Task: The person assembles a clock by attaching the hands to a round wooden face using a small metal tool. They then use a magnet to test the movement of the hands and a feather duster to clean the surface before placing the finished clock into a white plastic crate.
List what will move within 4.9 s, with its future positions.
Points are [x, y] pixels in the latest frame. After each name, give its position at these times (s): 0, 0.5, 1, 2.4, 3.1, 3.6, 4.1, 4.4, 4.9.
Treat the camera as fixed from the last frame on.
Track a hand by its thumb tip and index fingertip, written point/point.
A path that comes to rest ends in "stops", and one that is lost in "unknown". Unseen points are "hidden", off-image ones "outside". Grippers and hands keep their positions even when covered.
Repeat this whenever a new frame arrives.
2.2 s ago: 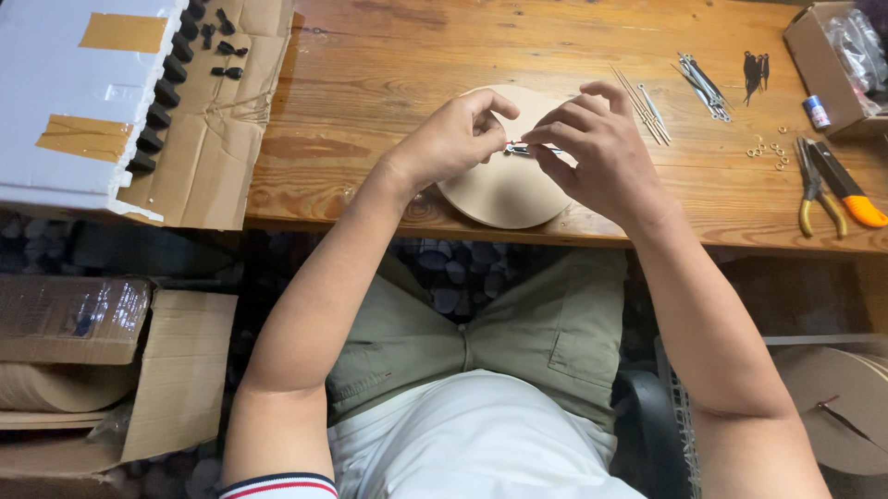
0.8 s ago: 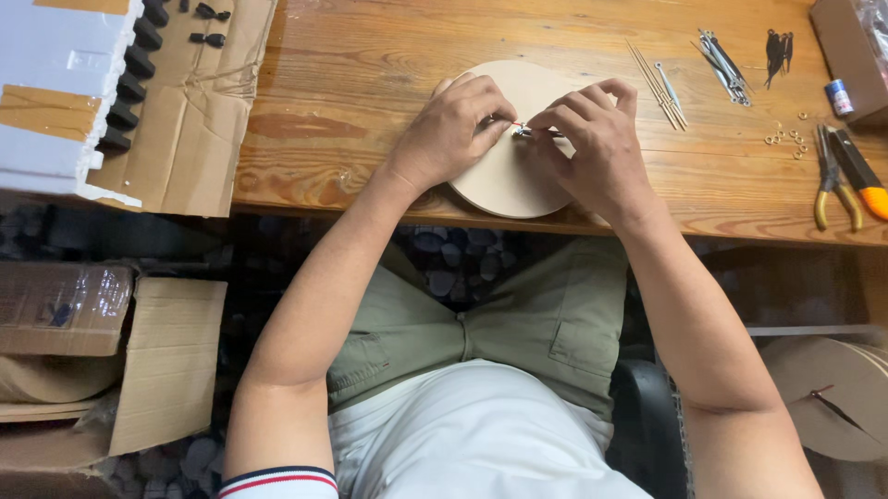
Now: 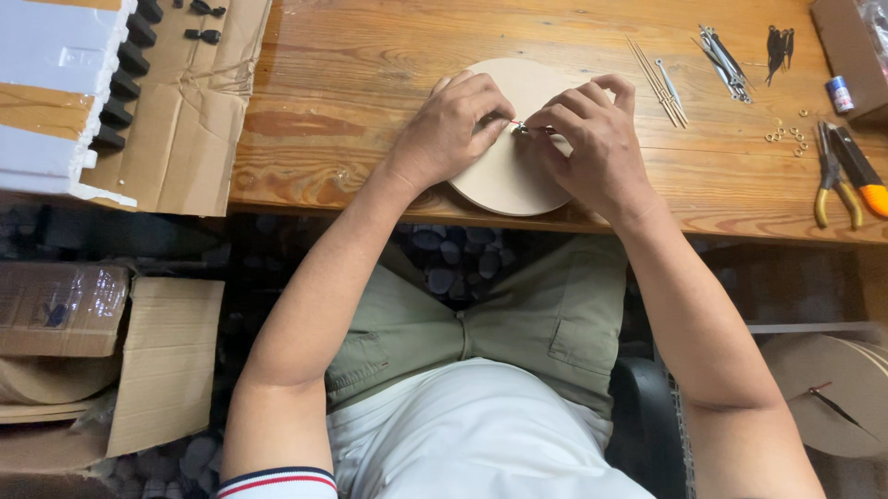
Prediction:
right hand: [532, 127]/[531, 131] [536, 115]/[539, 116] [525, 120]/[544, 120] [517, 120]/[540, 123] [518, 122]/[543, 127] [516, 122]/[546, 125] [587, 136]/[594, 123] [573, 153]/[582, 140] [570, 146]/[581, 143]

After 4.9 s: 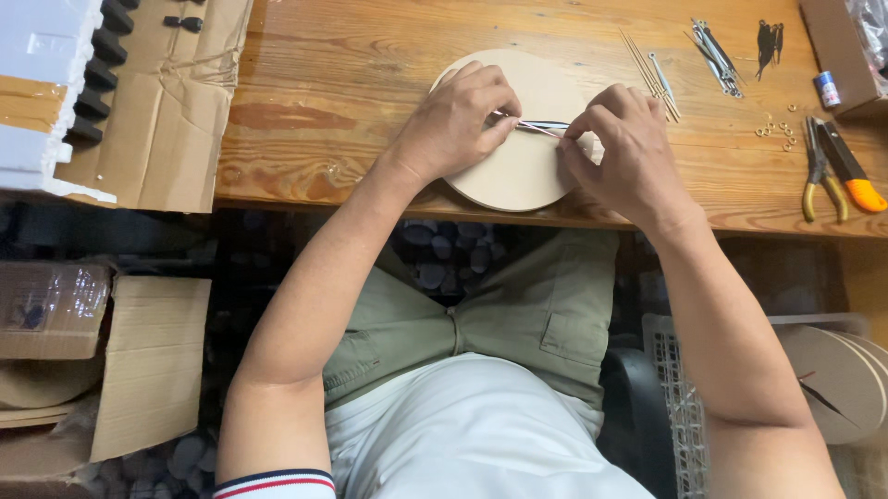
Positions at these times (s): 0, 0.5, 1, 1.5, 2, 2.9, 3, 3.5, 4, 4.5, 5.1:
red clock second hand: [538, 129] [542, 125] [543, 123] [543, 124] [537, 122] [535, 121] [535, 121] [538, 122] [541, 126] [543, 109] [538, 112]
left hand: [514, 120]/[510, 120] [518, 124]/[511, 123] [525, 121]/[518, 123] [527, 121]/[516, 123] [524, 122]/[517, 121] [515, 121]/[508, 122] [516, 121]/[509, 122] [512, 118]/[513, 117] [491, 142]/[484, 105] [468, 193]/[448, 96] [467, 195]/[454, 122]
right hand: [564, 140]/[575, 137] [574, 127]/[585, 126] [575, 124]/[585, 127] [553, 128]/[563, 108] [539, 124]/[540, 117] [531, 116]/[537, 120] [532, 116]/[537, 119] [552, 121]/[554, 112] [617, 144]/[634, 114] [603, 153]/[621, 116] [597, 156]/[615, 127]

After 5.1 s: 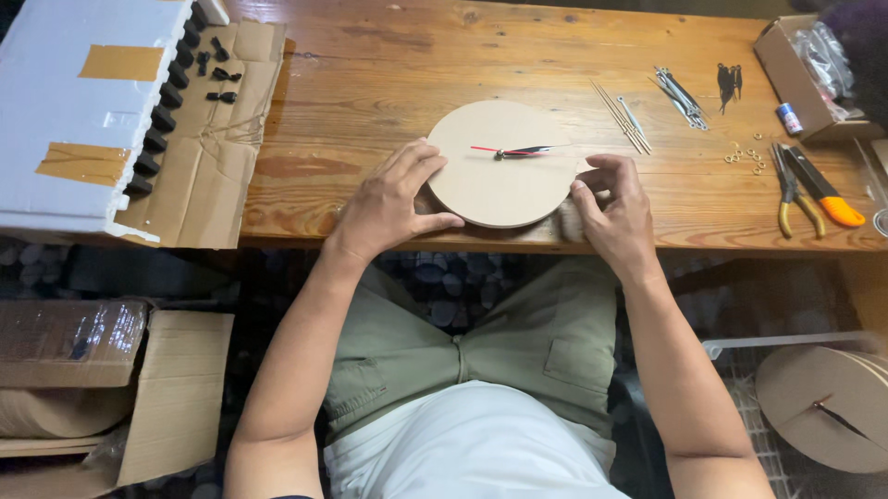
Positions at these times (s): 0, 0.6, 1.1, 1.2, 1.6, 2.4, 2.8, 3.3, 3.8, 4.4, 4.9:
red clock second hand: [519, 151] [522, 158] [521, 155] [521, 155] [520, 155] [522, 153] [522, 146] [516, 132] stops
left hand: [460, 226]/[446, 164] [511, 254]/[493, 144] [510, 248]/[493, 148] [511, 248]/[494, 150] [512, 247]/[493, 150] [511, 245]/[490, 139] [513, 239]/[474, 123] [503, 208]/[423, 93] [491, 200]/[411, 92] stops
right hand: [577, 187]/[590, 161] [573, 186]/[590, 160] [573, 185]/[587, 161] [572, 185]/[587, 162] [572, 184]/[586, 163] [572, 183]/[587, 160] [573, 183]/[586, 161] [572, 181]/[578, 157] [579, 179]/[598, 154] [587, 137]/[600, 113] [576, 134]/[586, 106]

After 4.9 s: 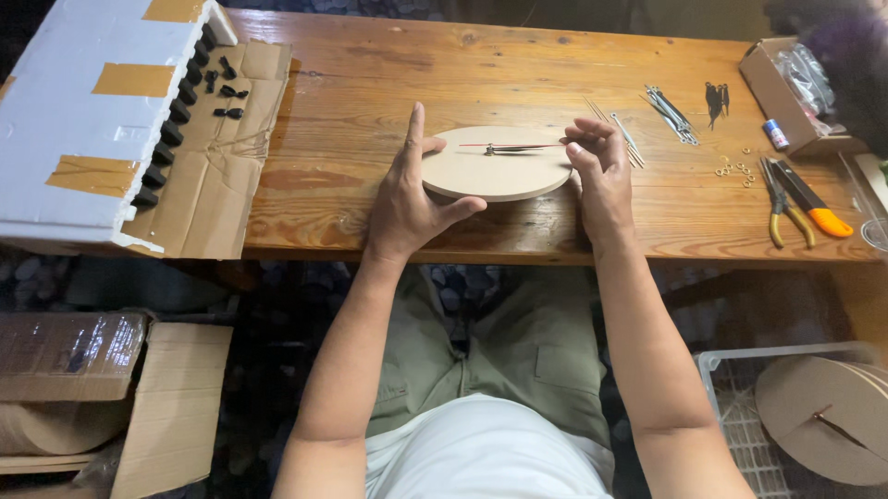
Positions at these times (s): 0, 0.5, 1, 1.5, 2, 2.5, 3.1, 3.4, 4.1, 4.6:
red clock second hand: [512, 146] [511, 146] [510, 146] [512, 147] [512, 147] [510, 148] [511, 147] [511, 147] [520, 161] [523, 165]
left hand: [489, 212]/[416, 107] [488, 212]/[415, 109] [489, 213]/[414, 107] [489, 213]/[417, 108] [489, 213]/[417, 110] [488, 214]/[417, 110] [487, 213]/[417, 111] [489, 214]/[418, 111] [507, 247]/[465, 140] [506, 249]/[477, 156]
right hand: [572, 148]/[581, 122] [589, 146]/[576, 129] [581, 152]/[571, 138] [578, 153]/[569, 148] [579, 152]/[571, 147] [578, 155]/[570, 149] [583, 153]/[584, 131] [581, 154]/[581, 132] [589, 144]/[584, 136] [575, 160]/[581, 136]

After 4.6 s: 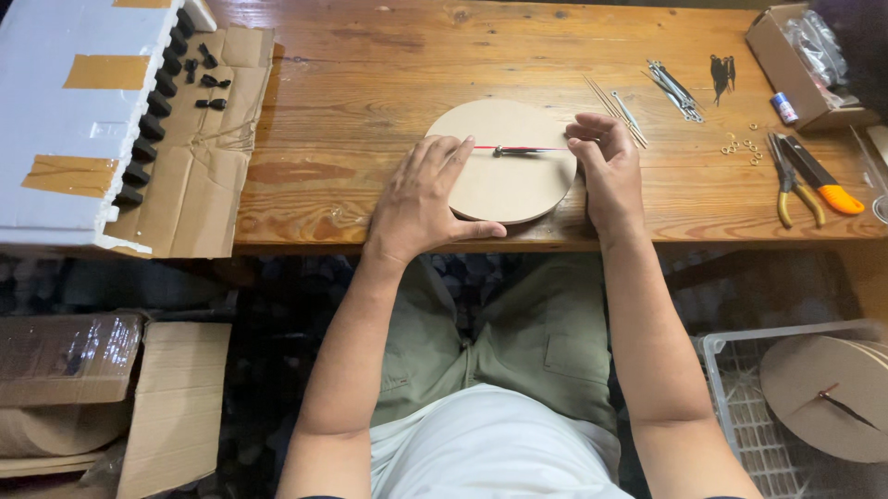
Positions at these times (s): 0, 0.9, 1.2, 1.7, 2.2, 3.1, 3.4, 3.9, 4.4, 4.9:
red clock second hand: [520, 148] [518, 139] [513, 133] [511, 131] [519, 148] [510, 149] [510, 149] [509, 149] stops
left hand: [505, 238]/[472, 141] [506, 232]/[450, 113] [490, 210]/[419, 102] [484, 205]/[411, 100] [504, 234]/[452, 120] [510, 241]/[489, 141] [509, 242]/[488, 142] [509, 238]/[487, 141] [510, 239]/[482, 142] [510, 240]/[468, 131]
right hand: [574, 142]/[581, 116] [584, 125]/[582, 112] [591, 123]/[583, 111] [587, 128]/[582, 110] [580, 155]/[544, 146] [540, 156]/[512, 145] [536, 158]/[513, 150] [534, 157]/[509, 149] [526, 161]/[503, 151] [526, 160]/[504, 153]

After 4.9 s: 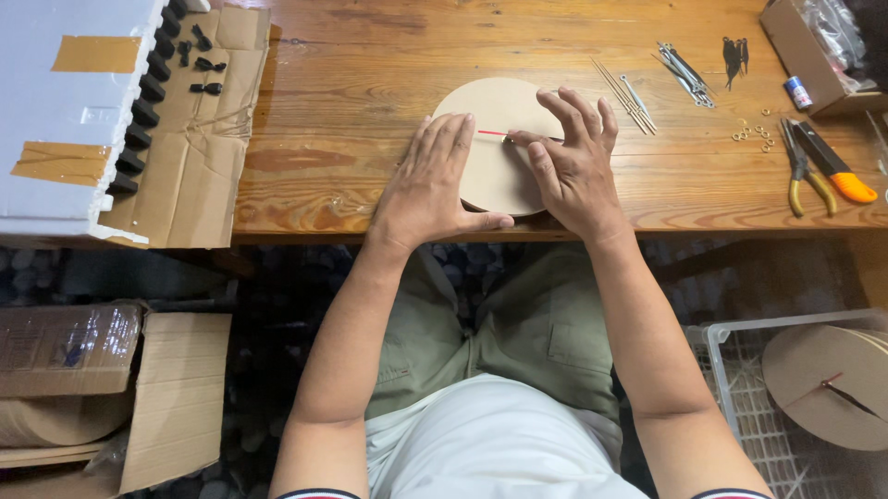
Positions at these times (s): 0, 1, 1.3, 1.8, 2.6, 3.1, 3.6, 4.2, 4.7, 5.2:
round wooden clock face: [505, 146] [505, 145] [505, 144] [517, 145] [511, 140] [506, 133] [524, 137] [526, 124] [512, 99] [468, 106]
red clock second hand: [506, 134] [508, 134] [516, 133] [538, 133] [533, 127] [525, 114] [543, 118] [543, 100] [521, 67] hidden
small blue and white bottle: [798, 93] [798, 93] [798, 93] [798, 93] [798, 93] [798, 93] [798, 93] [798, 93] [786, 87] [644, 112]
left hand: [514, 228]/[471, 115] [512, 227]/[476, 123] [514, 225]/[476, 114] [512, 226]/[477, 112] [515, 224]/[465, 88] [504, 217]/[451, 126] [491, 172]/[478, 155] [475, 156]/[485, 139] [470, 157]/[467, 128] [409, 141]/[416, 144]
right hand: [532, 146]/[509, 138] [531, 146]/[510, 139] [540, 145]/[522, 127] [618, 116]/[618, 96] [611, 112]/[603, 95] [598, 121]/[602, 96] [612, 122]/[603, 106] [800, 117]/[809, 119] [781, 102]/[808, 88] [644, 118]/[640, 98]

